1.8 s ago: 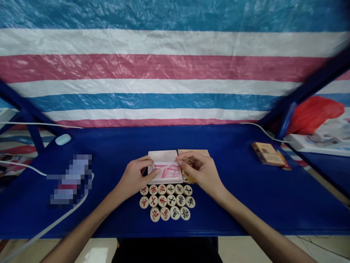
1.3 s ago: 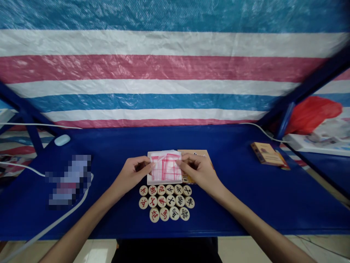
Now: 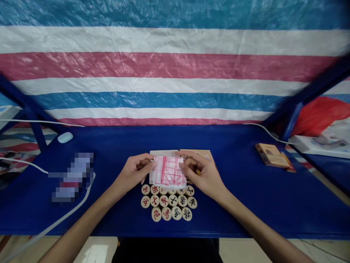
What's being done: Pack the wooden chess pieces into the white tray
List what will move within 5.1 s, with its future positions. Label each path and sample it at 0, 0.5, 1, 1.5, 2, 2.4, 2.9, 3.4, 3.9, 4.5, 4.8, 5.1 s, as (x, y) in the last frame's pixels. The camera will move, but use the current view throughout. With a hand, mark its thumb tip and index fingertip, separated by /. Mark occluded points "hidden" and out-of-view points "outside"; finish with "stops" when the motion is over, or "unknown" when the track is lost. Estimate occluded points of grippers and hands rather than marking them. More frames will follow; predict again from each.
round wooden chess piece with red character: (145, 202) (145, 202) (145, 202) (145, 202) (145, 202) (145, 202) (139, 197) (163, 185) (163, 186) (154, 173) (154, 177) (154, 176)
round wooden chess piece with black character: (192, 202) (192, 202) (192, 202) (192, 202) (192, 202) (192, 202) (196, 199) (173, 186) (173, 186) (179, 172) (178, 176) (179, 177)
left hand: (158, 163)/(158, 163) (157, 164)/(156, 166) (152, 159)/(154, 155) (146, 153)/(149, 152) (135, 203)/(137, 199) (142, 208)/(141, 198) (137, 201)/(137, 194) (157, 191)/(159, 182) (157, 191)/(160, 182) (151, 178)/(151, 171) (152, 181)/(157, 172) (149, 180)/(155, 171)
right hand: (181, 165)/(177, 155) (180, 165)/(175, 158) (179, 161)/(175, 155) (186, 155)/(182, 150) (203, 204)/(201, 196) (197, 211)/(197, 198) (199, 205)/(198, 194) (178, 193)/(175, 181) (178, 193)/(175, 181) (183, 179)/(182, 169) (184, 181)/(177, 172) (190, 181)/(182, 169)

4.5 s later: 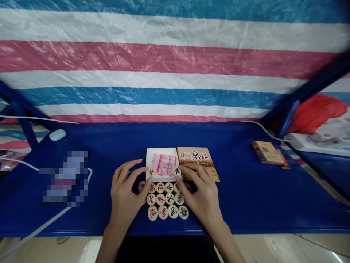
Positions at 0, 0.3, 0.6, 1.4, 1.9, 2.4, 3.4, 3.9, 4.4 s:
round wooden chess piece with red character: (142, 186) (142, 186) (142, 186) (142, 187) (142, 178) (161, 183) (160, 185) (154, 171) (159, 176)
round wooden chess piece with black character: (187, 188) (187, 188) (187, 188) (187, 189) (184, 180) (171, 184) (170, 183) (171, 172) (168, 176)
left hand: (148, 177)/(148, 170) (149, 180)/(154, 171) (146, 179)/(152, 170) (139, 191)/(140, 181) (140, 183)/(140, 175) (156, 189)/(159, 180) (158, 188)/(159, 181) (153, 174)/(153, 169) (153, 178)/(160, 172)
right hand: (181, 178)/(180, 168) (182, 180)/(174, 171) (187, 179)/(179, 168) (190, 195)/(190, 184) (186, 187)/(185, 176) (176, 191)/(174, 180) (176, 191)/(171, 179) (175, 178)/(172, 167) (177, 182)/(167, 171)

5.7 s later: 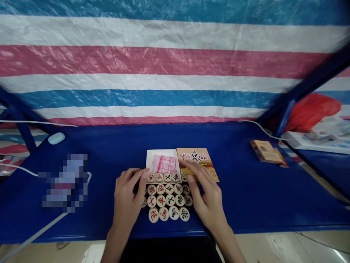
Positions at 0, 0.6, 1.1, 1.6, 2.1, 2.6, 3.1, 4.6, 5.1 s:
round wooden chess piece with red character: (144, 202) (142, 203) (137, 210) (162, 168) (160, 169) (160, 168) (161, 170) (159, 174) (159, 173)
round wooden chess piece with black character: (188, 200) (188, 201) (193, 205) (171, 169) (168, 168) (169, 168) (171, 169) (169, 172) (168, 172)
left hand: (144, 176)/(149, 171) (138, 211)/(142, 203) (133, 214)/(134, 203) (157, 175)/(163, 164) (158, 174)/(161, 166) (158, 173)/(162, 162) (159, 176)/(162, 166) (156, 179)/(160, 168) (155, 179)/(159, 168)
right hand: (191, 179)/(185, 165) (195, 212)/(189, 197) (196, 212)/(195, 201) (175, 177)/(168, 164) (173, 175)/(165, 164) (173, 176)/(166, 164) (173, 176)/(167, 165) (173, 179)/(167, 168) (172, 178)/(168, 168)

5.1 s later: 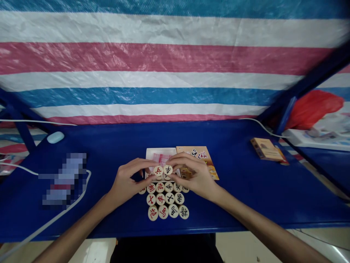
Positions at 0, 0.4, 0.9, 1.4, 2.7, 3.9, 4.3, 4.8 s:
round wooden chess piece with red character: (158, 171) (158, 171) (149, 161) (150, 168) stops
round wooden chess piece with black character: (168, 169) (168, 170) (171, 161) (174, 167) (173, 167) hidden hidden hidden
round wooden chess piece with red character: (142, 190) (142, 190) (142, 190) (142, 190) (141, 192) (159, 169) stops
round wooden chess piece with black character: (185, 188) (185, 188) (185, 188) (185, 188) (186, 189) (168, 170) stops
left hand: (154, 177)/(159, 166) (154, 176)/(159, 166) (150, 166)/(152, 160) (150, 170)/(157, 165) (134, 199)/(142, 189) (157, 174)/(157, 166) (158, 176)/(159, 168) (160, 176)/(158, 168)
right hand: (172, 176)/(167, 166) (171, 175)/(167, 166) (173, 169)/(171, 159) (174, 168)/(165, 165) (197, 200)/(189, 189) (172, 176)/(166, 166) stops

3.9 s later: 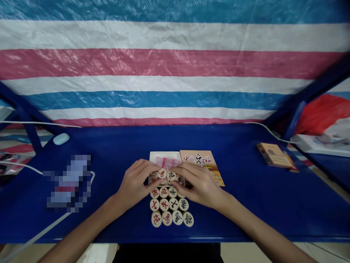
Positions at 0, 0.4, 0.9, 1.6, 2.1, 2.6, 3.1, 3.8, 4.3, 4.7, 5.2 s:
round wooden chess piece with black character: (172, 175) (173, 175) (172, 176) (171, 176) (171, 176) (171, 177) (170, 177) (172, 168) (170, 172) stops
left hand: (160, 179)/(160, 171) (162, 181)/(163, 173) (164, 181)/(161, 173) (164, 182)/(164, 171) (164, 183)/(162, 173) (165, 184)/(161, 174) (164, 184)/(160, 175) (164, 170)/(162, 163) (158, 169)/(163, 168) (150, 170)/(156, 169) (150, 227)/(149, 216)
right hand: (175, 182)/(169, 171) (176, 182)/(169, 170) (175, 184)/(170, 172) (175, 183)/(170, 171) (173, 183)/(171, 171) (173, 184)/(170, 172) (173, 185)/(170, 173) (173, 174)/(171, 165) (174, 175)/(168, 172) (184, 179)/(175, 174) (193, 229)/(196, 215)

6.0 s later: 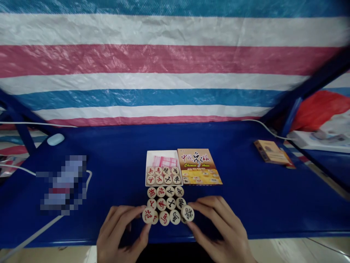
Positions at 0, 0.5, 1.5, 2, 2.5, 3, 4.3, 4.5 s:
round wooden chess piece with red character: (148, 215) (162, 166) (162, 171) (162, 170) (161, 171) (162, 172) (151, 163) (151, 163)
round wooden chess piece with black character: (188, 213) (172, 166) (171, 170) (172, 170) (171, 171) (171, 171) (175, 163) (175, 163)
left hand: (144, 217)/(147, 207) (159, 172)/(160, 164) (161, 178)/(163, 168) (160, 176)/(164, 165) (160, 177)/(164, 166) (160, 177)/(163, 166) (151, 163)/(156, 160) (150, 163)/(155, 160)
right hand: (193, 218)/(191, 206) (175, 173)/(174, 162) (175, 176)/(170, 165) (174, 175)/(169, 164) (175, 177)/(170, 166) (175, 177)/(170, 167) (178, 168)/(168, 158) (179, 167)/(168, 158)

